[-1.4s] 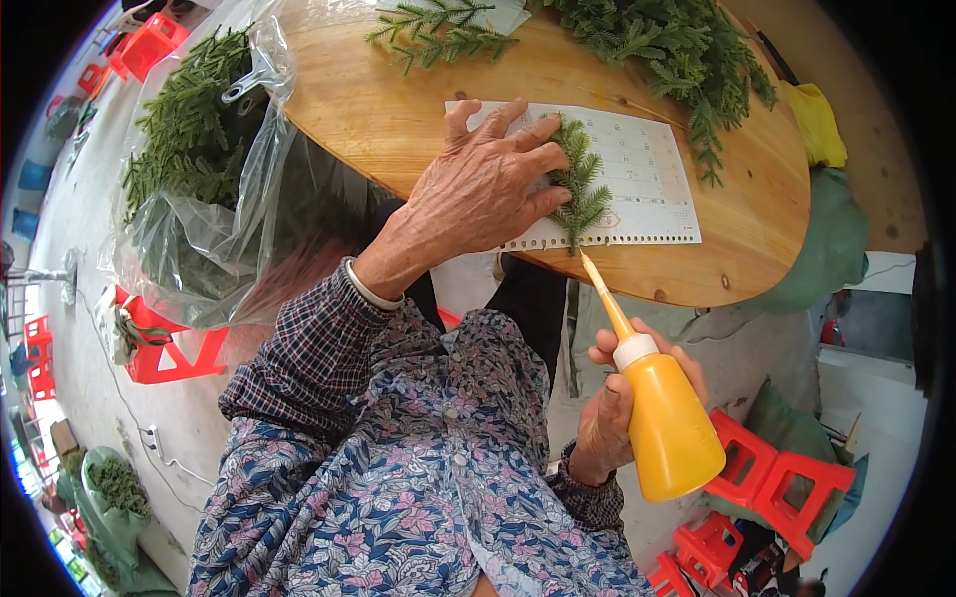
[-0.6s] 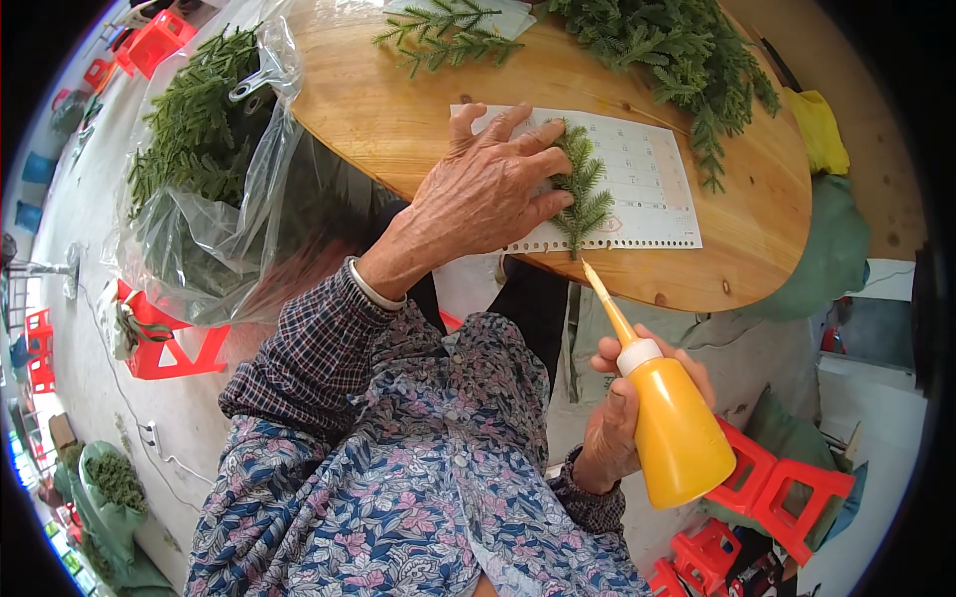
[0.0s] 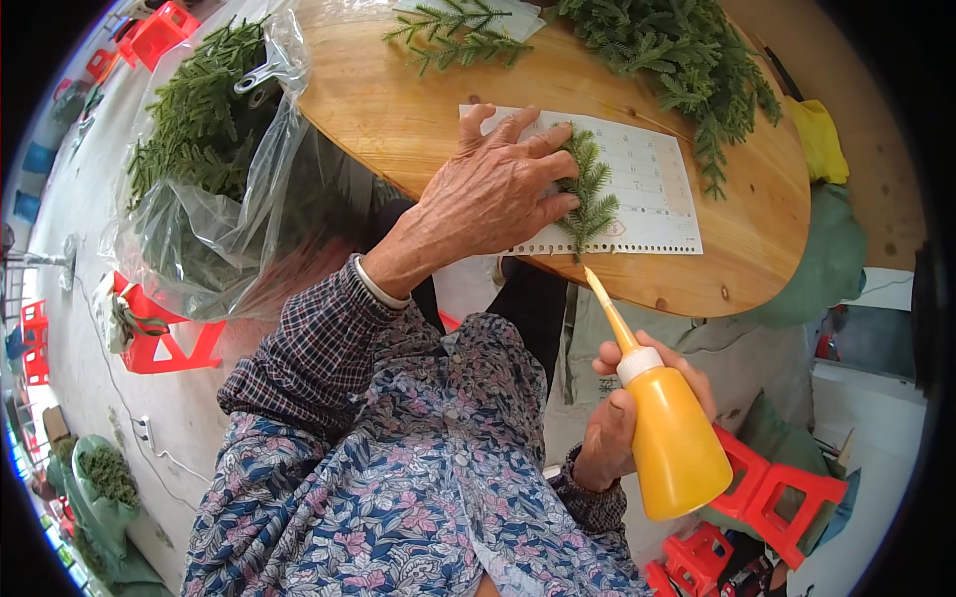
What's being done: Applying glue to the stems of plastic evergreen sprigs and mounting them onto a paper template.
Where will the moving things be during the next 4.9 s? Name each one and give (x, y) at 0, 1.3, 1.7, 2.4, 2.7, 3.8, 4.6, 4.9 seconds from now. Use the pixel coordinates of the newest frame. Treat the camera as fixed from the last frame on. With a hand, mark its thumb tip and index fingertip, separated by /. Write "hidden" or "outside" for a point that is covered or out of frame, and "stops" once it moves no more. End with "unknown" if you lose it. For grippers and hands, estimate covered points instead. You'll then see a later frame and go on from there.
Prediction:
yellow glue squeeze bottle: (672, 430) (709, 405) (707, 376) (719, 397) (729, 408) (745, 400) (710, 289) (701, 274)
plastic evergreen sprig: (586, 191) (569, 119) (187, 39) hidden hidden hidden hidden hidden
plastic evergreen sprig: (445, 24) (445, 24) (445, 24) (458, 23) outside (571, 189) stops
left hand: (568, 201)/(554, 182) (524, 137)/(530, 118) (178, 69)/(177, 45) (416, 34)/(420, 19) (456, 9)/outside (548, 222)/(554, 186) stops
right hand: (617, 390)/(668, 349) (693, 387)/(713, 345) (691, 351)/(708, 320) (702, 370)/(725, 345) (718, 380)/(737, 355) (738, 385)/(756, 332) (648, 235)/(703, 217) (637, 224)/(687, 203)

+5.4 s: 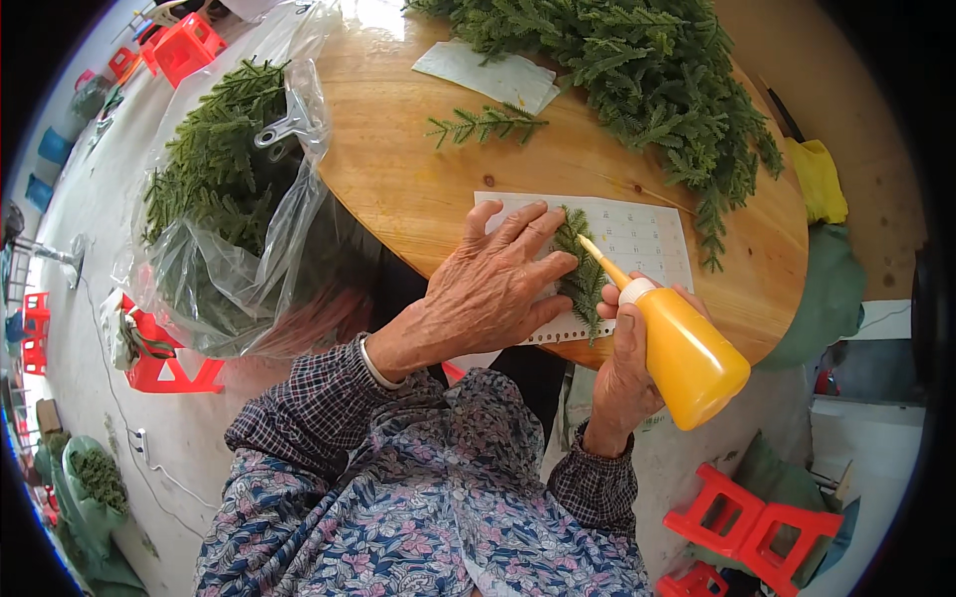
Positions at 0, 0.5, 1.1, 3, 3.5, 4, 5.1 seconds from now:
yellow glue squeeze bottle: (683, 348) (684, 356) (687, 369) (689, 381) (694, 389) hidden (700, 417)
right hand: (628, 305)/(676, 283) (629, 313)/(679, 291) (635, 322)/(686, 302) (630, 332)/(683, 316) (624, 334)/(680, 323) unknown

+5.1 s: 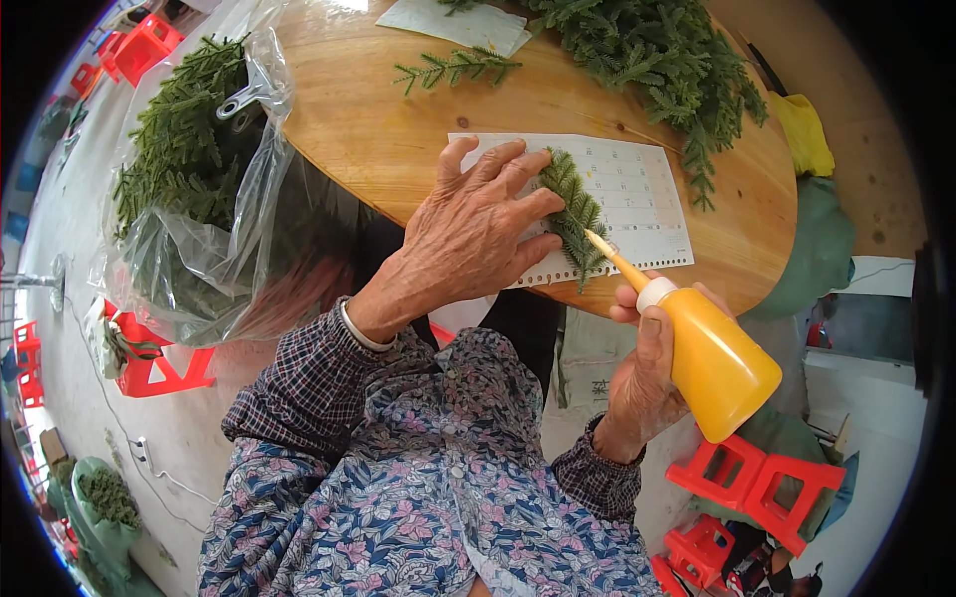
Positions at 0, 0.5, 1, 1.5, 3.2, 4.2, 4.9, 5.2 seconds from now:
yellow glue squeeze bottle: (707, 355) (711, 369) (708, 376) (710, 381) (711, 392) (714, 410) (709, 425) (706, 430)
left hand: (546, 242)/(544, 211) (545, 242)/(544, 211) (552, 246)/(555, 220) (555, 263)/(557, 241) stops
right hand: (633, 309)/(693, 287) (638, 322)/(702, 299) (652, 328)/(703, 303) (641, 334)/(702, 312) (656, 344)/(705, 320) (664, 371)/(710, 336) (662, 386)/(706, 351) (657, 391)/(702, 355)

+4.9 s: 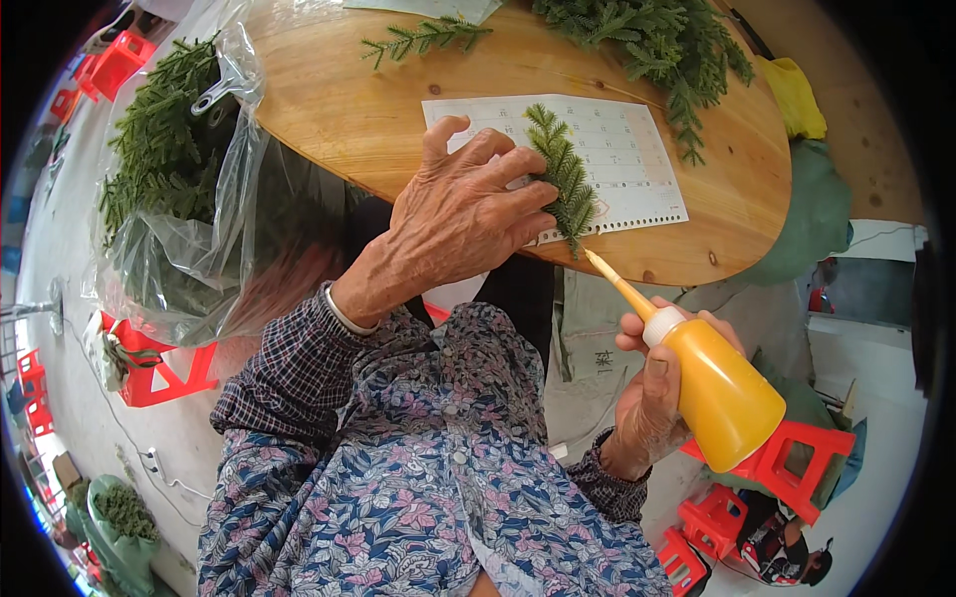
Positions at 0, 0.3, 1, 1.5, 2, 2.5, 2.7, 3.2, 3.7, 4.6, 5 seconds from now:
yellow glue squeeze bottle: (714, 385) (711, 390) (700, 398) (717, 408) (706, 246) (666, 198) (672, 212) (684, 242) (697, 262) (703, 278) (706, 277)
plastic evergreen sprig: (562, 175) (562, 175) (558, 175) (555, 170) (523, 132) (96, 77) hidden hidden hidden hidden hidden
plastic evergreen sprig: (426, 39) (426, 39) (426, 39) (426, 39) (426, 39) (426, 39) (426, 39) (432, 48) (443, 66) (531, 160) (518, 167)
left hand: (540, 222)/(537, 206) (540, 221)/(537, 205) (535, 215)/(531, 208) (534, 212)/(532, 197) (505, 159)/(502, 158) (103, 99)/(102, 83) (91, 119)/(86, 104) (413, 56)/(418, 29) (422, 66)/(438, 31) (529, 158)/(544, 122) (507, 169)/(520, 136)
right hand: (660, 344)/(705, 306) (656, 350)/(702, 311) (641, 363)/(704, 334) (677, 381)/(722, 342) (669, 214)/(704, 186) (624, 183)/(646, 150) (630, 193)/(656, 156) (627, 207)/(680, 184) (638, 216)/(688, 198) (659, 227)/(703, 221) (657, 227)/(702, 218)

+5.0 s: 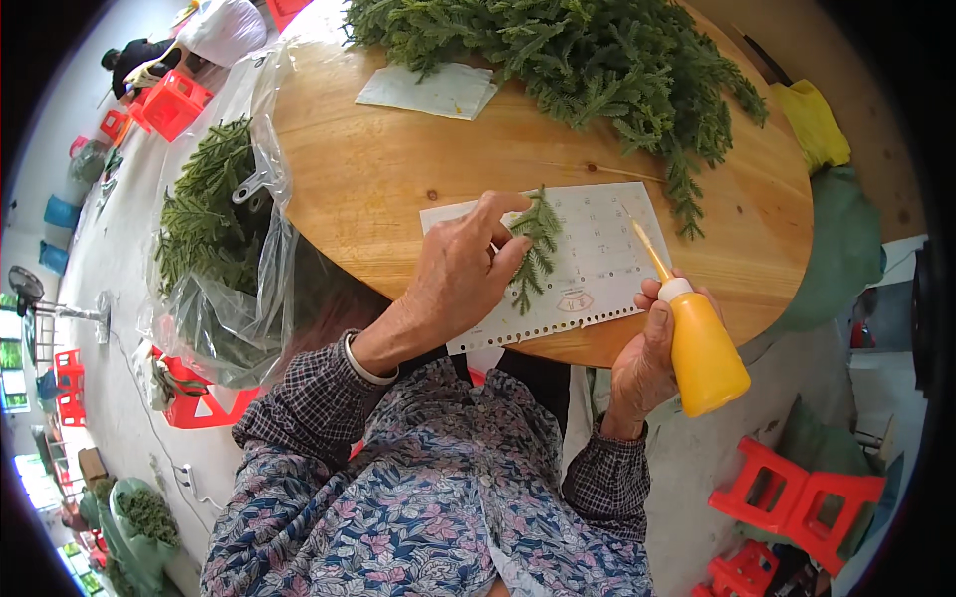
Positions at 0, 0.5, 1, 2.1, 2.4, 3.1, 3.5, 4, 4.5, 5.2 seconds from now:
yellow glue squeeze bottle: (702, 346) hidden hidden (708, 346) (712, 351) (709, 367) (654, 318) (662, 320) (665, 325) (669, 331)
plastic evergreen sprig: (535, 245) (536, 248) (550, 266) (490, 261) (525, 267) (537, 254) (544, 257) stops
left hand: (515, 258)/(526, 226) (504, 246)/(513, 220) (524, 234)/(536, 215) (488, 291)/(482, 261) (516, 308)/(518, 276) (516, 291)/(513, 248) (521, 295)/(520, 249) stops

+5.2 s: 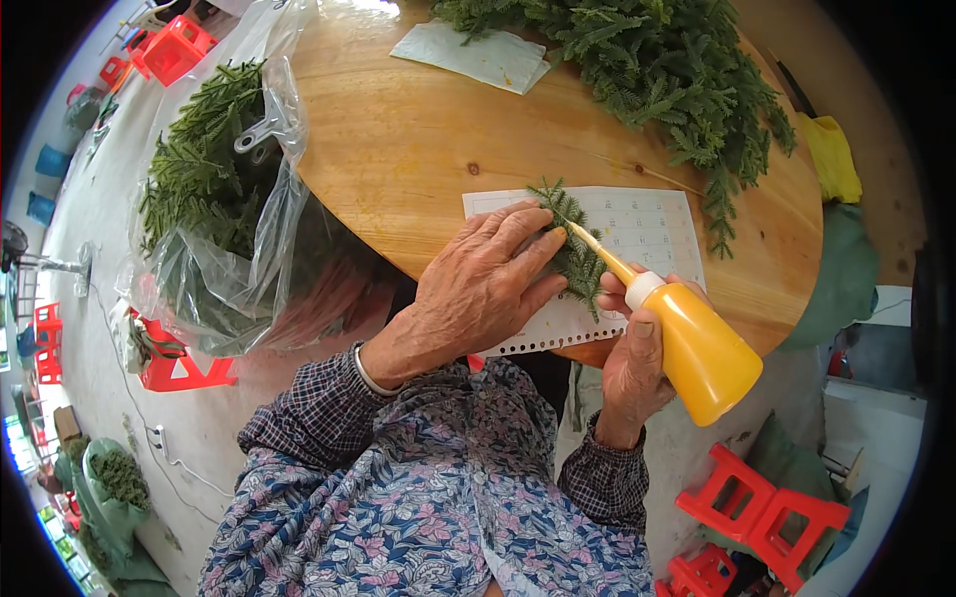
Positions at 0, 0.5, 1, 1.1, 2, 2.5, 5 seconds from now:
yellow glue squeeze bottle: (696, 345) (698, 356) (701, 368) (701, 370) (698, 379) (704, 389) (699, 443)
right hand: (627, 308)/(674, 278) (627, 318)/(677, 287) (624, 330)/(678, 297) (624, 330)/(676, 299) (635, 338)/(676, 306) (653, 350)/(685, 315) (657, 415)/(692, 369)

